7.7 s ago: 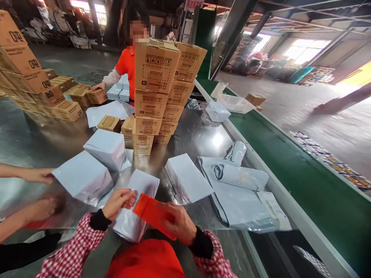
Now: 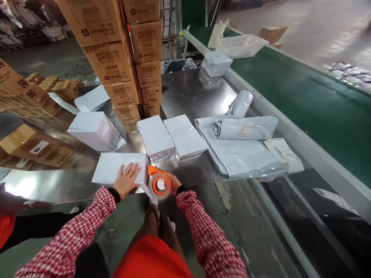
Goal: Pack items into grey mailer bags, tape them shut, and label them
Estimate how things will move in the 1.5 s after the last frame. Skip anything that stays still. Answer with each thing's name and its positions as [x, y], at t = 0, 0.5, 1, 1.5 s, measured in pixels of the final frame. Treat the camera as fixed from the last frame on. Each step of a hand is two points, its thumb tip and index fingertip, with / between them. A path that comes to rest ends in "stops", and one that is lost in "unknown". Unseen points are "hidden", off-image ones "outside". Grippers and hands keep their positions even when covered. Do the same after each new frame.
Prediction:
orange tape dispenser: [159, 183] [150, 191] [141, 197] [109, 221]
box wrapped in grey mailer bag: [120, 171] [119, 170] [120, 161] [123, 160]
left hand: [137, 182]/[141, 169] [105, 188]/[111, 173] [123, 187]/[131, 173] [132, 186]/[137, 169]
right hand: [165, 179]/[160, 184] [156, 178]/[152, 180] [143, 182]/[141, 184] [110, 212]/[108, 208]

